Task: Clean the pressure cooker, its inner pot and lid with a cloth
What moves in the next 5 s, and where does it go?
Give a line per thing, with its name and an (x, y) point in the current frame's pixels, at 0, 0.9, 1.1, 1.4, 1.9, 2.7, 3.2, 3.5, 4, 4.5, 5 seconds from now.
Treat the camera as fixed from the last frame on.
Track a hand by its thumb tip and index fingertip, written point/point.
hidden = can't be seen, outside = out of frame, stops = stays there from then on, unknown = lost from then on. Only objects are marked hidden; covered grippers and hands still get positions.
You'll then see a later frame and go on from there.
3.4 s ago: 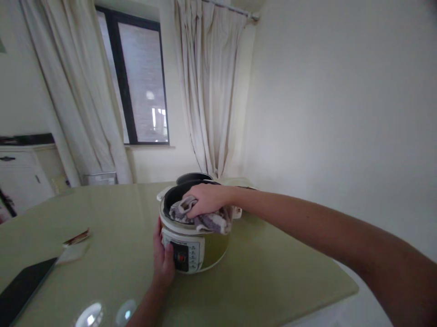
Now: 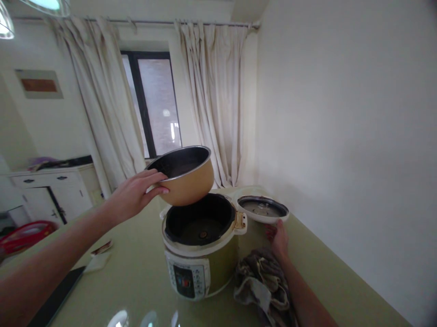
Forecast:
inner pot: (180, 175) (200, 213) (200, 217) (199, 215) (199, 215) (199, 215) (199, 215) (199, 215) (199, 215) hidden hidden
pressure cooker lid: (263, 209) (262, 209) (262, 208) (261, 206) (264, 205) (204, 184) (151, 187) (167, 197) (188, 210) (198, 216) (197, 217)
left hand: (168, 188)/(166, 185) (186, 231)/(188, 227) (191, 239)/(189, 237) (200, 238)/(192, 241) (200, 234)/(194, 238) (191, 184)/(201, 181) (143, 178)/(167, 175) unknown
right hand: (278, 219)/(272, 222) (276, 219)/(271, 222) (277, 219)/(271, 222) (273, 215)/(270, 217) (273, 208)/(272, 207) (250, 197)/(240, 192) (200, 209)/(190, 225) (250, 205)/(244, 203) (261, 232)/(257, 228) (256, 232)/(251, 234) (250, 233)/(247, 237)

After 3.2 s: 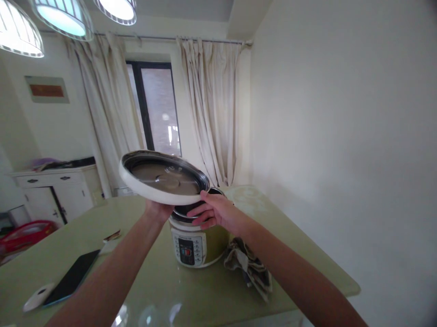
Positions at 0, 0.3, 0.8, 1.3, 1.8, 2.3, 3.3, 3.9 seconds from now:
pressure cooker lid: (165, 178) (175, 187) (189, 199) (197, 206) stops
right hand: (201, 191)/(194, 204) (237, 192)/(234, 192) (249, 218)/(246, 216) (245, 219)/(242, 221) (240, 220)/(238, 224) stops

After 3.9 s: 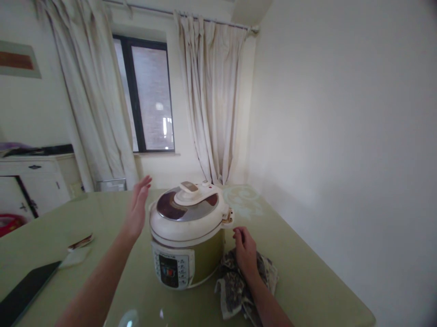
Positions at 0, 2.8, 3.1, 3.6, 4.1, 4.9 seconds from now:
pressure cooker body: (188, 256) (185, 257) (189, 257) (216, 238) (243, 214) (243, 216)
patterned gray cloth: (242, 285) (242, 285) (242, 285) (242, 285) (242, 285) (213, 269)
pressure cooker lid: (188, 210) (188, 210) (188, 210) (218, 199) (244, 184) (244, 185)
left hand: (147, 189)/(151, 178) (154, 247)/(153, 227) (161, 268)/(157, 233) (202, 247)/(186, 218) (234, 220)/(219, 205) (216, 287)/(209, 238)
right hand: (237, 230)/(233, 233) (247, 195)/(240, 193) (221, 242)/(221, 229) (250, 219)/(244, 214) (264, 217)/(269, 212) (214, 265)/(215, 245)

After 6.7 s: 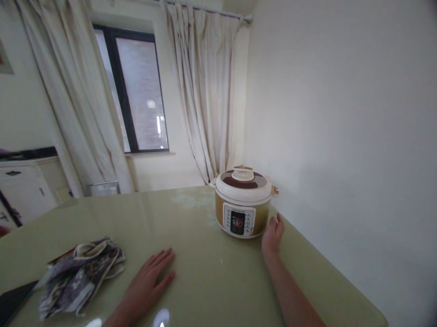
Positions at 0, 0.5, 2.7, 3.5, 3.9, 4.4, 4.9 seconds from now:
pressure cooker body: (243, 216) (243, 216) (179, 260) stops
patterned gray cloth: (81, 274) (81, 274) hidden (152, 198) (161, 205) (187, 229) (205, 191)
pressure cooker lid: (244, 183) (244, 183) (167, 207) stops
right hand: (274, 217)/(277, 213) (270, 214)/(270, 210) (229, 229)/(222, 227) (231, 231)/(226, 232) (233, 234)/(233, 225) (181, 243)/(182, 196) (199, 181)/(200, 181)

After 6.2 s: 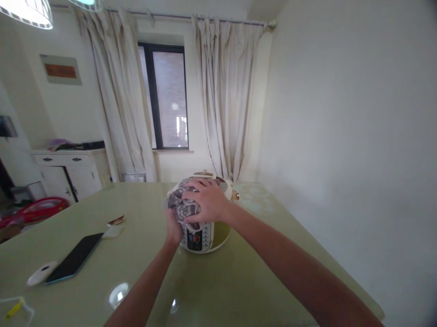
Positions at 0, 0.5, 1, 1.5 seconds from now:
patterned gray cloth: (187, 203) (224, 183) (193, 198) (171, 199)
right hand: (184, 216)/(183, 196) (220, 177)/(221, 176) (187, 207)/(192, 193) (159, 210)/(161, 208)

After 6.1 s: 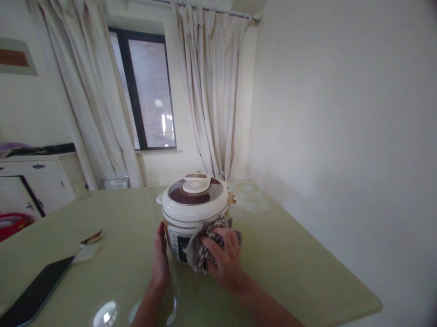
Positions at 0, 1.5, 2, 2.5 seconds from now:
patterned gray cloth: (209, 243) hidden (162, 190) (201, 206)
right hand: (205, 254)/(201, 239) (181, 181)/(183, 182) (180, 180)/(183, 181) unknown

